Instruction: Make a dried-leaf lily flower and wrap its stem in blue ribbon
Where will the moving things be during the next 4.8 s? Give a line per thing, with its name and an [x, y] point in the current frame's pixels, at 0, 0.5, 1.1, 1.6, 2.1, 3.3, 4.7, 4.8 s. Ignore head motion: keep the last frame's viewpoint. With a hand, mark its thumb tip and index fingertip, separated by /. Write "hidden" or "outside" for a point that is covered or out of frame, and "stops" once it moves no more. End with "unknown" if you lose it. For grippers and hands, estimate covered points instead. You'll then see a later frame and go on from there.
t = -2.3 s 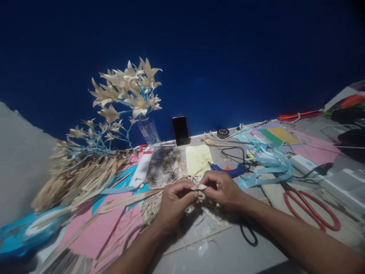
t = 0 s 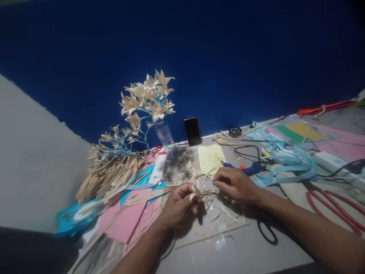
small dried-leaf flower piece: [193, 196] [207, 206] [210, 215] [209, 212] [207, 208] [192, 194] [171, 176] [170, 175]
left hand: [202, 196]/[198, 201] [208, 206]/[206, 212] [210, 211]/[212, 220] [208, 208]/[208, 215] [204, 203]/[204, 207] [195, 191]/[195, 197] [177, 175]/[182, 176] [177, 175]/[180, 172]
right hand: [215, 182]/[217, 188] [209, 192]/[211, 199] [210, 200]/[214, 202] [210, 202]/[212, 204] [210, 197]/[213, 199] [183, 154]/[184, 150] [184, 158]/[184, 159] [183, 167]/[183, 169]

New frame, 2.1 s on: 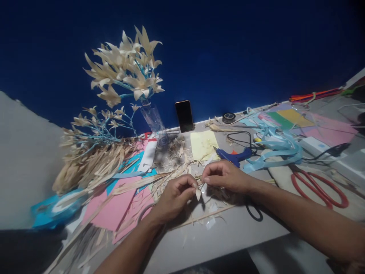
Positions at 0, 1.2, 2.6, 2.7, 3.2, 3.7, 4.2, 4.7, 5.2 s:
small dried-leaf flower piece: [198, 193] [183, 181] [161, 163] [159, 162] [163, 165] [190, 225] [186, 231] [174, 175] [209, 190]
cream dried-leaf petal: hidden hidden hidden hidden hidden hidden hidden [188, 165] [233, 202]
left hand: [195, 189]/[196, 192] [186, 178]/[186, 183] [167, 162]/[172, 163] [166, 162]/[170, 159] [168, 164]/[170, 167] [193, 230]/[197, 227] [177, 238]/[193, 231] [183, 176]/[185, 171] [223, 198]/[218, 197]
right hand: [202, 183]/[205, 184] [174, 140]/[175, 136] [174, 144]/[175, 145] [173, 153]/[174, 155] [176, 147]/[177, 150] [182, 153]/[182, 156] [168, 165]/[165, 164] [192, 160]/[189, 162] [221, 195]/[215, 196]

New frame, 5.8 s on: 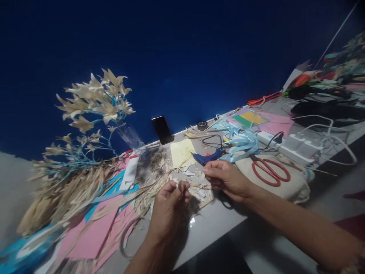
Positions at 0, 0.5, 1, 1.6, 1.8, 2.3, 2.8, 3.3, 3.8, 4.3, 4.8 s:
small dried-leaf flower piece: [179, 185] [184, 183] [172, 163] [174, 165] [175, 167] [174, 167] [173, 166] [172, 165] [178, 171] [175, 170] [174, 171]
blue hot glue gun: [206, 158] [206, 158] [205, 159] [204, 154] [203, 157] [202, 155] [203, 151] [205, 156] [200, 153] stops
left hand: [189, 183]/[185, 185] [191, 181]/[186, 187] [177, 163]/[173, 168] [178, 163]/[176, 170] [179, 164]/[177, 170] [179, 164]/[177, 170] [178, 164]/[177, 168] [178, 164]/[175, 170] [181, 168]/[179, 174] [178, 170]/[176, 175] [181, 170]/[183, 174]
right hand: [201, 171]/[209, 177] [197, 175]/[200, 178] [213, 158]/[203, 155] [207, 164]/[207, 164] [205, 167]/[208, 166] [204, 166]/[210, 166] [205, 163]/[210, 164] [216, 158]/[208, 156] [186, 174]/[185, 173] [178, 172]/[183, 171] [183, 161]/[186, 162]

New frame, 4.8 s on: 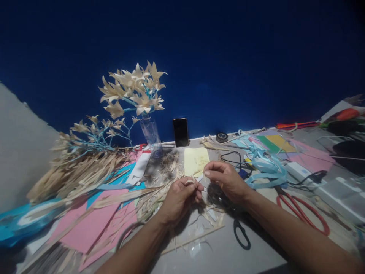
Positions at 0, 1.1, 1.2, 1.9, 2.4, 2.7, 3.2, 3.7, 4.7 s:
small dried-leaf flower piece: [191, 182] [194, 185] [194, 185] [196, 185] [196, 188] [197, 189] [198, 192] [199, 189] [200, 188]
left hand: [200, 183]/[200, 188] [202, 188]/[201, 190] [202, 188]/[201, 190] [204, 189]/[202, 192] [202, 189]/[202, 194] [197, 192]/[202, 189] stops
right hand: [204, 173]/[205, 175] [200, 183]/[199, 183] [200, 182]/[199, 183] [200, 183]/[200, 184] [200, 184]/[199, 187] [202, 184]/[204, 186] [205, 188]/[201, 192] stops

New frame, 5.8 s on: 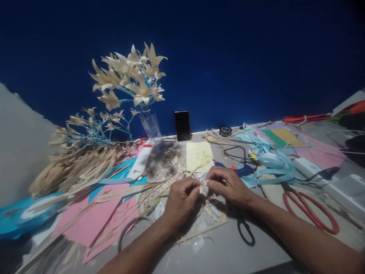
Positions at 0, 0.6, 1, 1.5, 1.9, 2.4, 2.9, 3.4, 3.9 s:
small dried-leaf flower piece: [204, 186] [204, 185] [205, 186] [197, 183] [196, 182] [196, 181] [193, 177] [196, 182] [190, 176]
left hand: [198, 188]/[205, 190] [199, 190]/[205, 192] [201, 190]/[204, 193] [198, 184]/[197, 187] [196, 184]/[194, 183] [196, 187]/[192, 188] [195, 180]/[191, 183] [198, 186]/[195, 186] [193, 175]/[189, 178]

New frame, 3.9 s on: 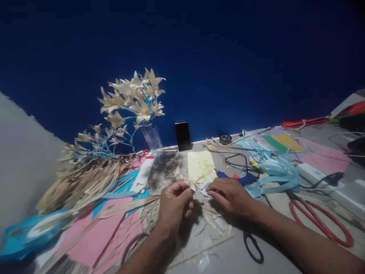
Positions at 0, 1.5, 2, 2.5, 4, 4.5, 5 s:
small dried-leaf flower piece: [192, 188] [153, 197] [153, 195] [147, 192] [172, 247] [192, 240] [192, 210]
left hand: [196, 187]/[192, 190] [156, 192]/[156, 200] [156, 192]/[156, 200] [152, 189]/[152, 200] [183, 266]/[176, 259] [203, 249]/[196, 246] [204, 218]/[197, 219]
right hand: [210, 192]/[208, 196] [173, 160]/[173, 158] [170, 161]/[172, 158] [164, 153]/[171, 152] [204, 272]/[208, 271] [199, 248]/[205, 255] [204, 214]/[208, 220]

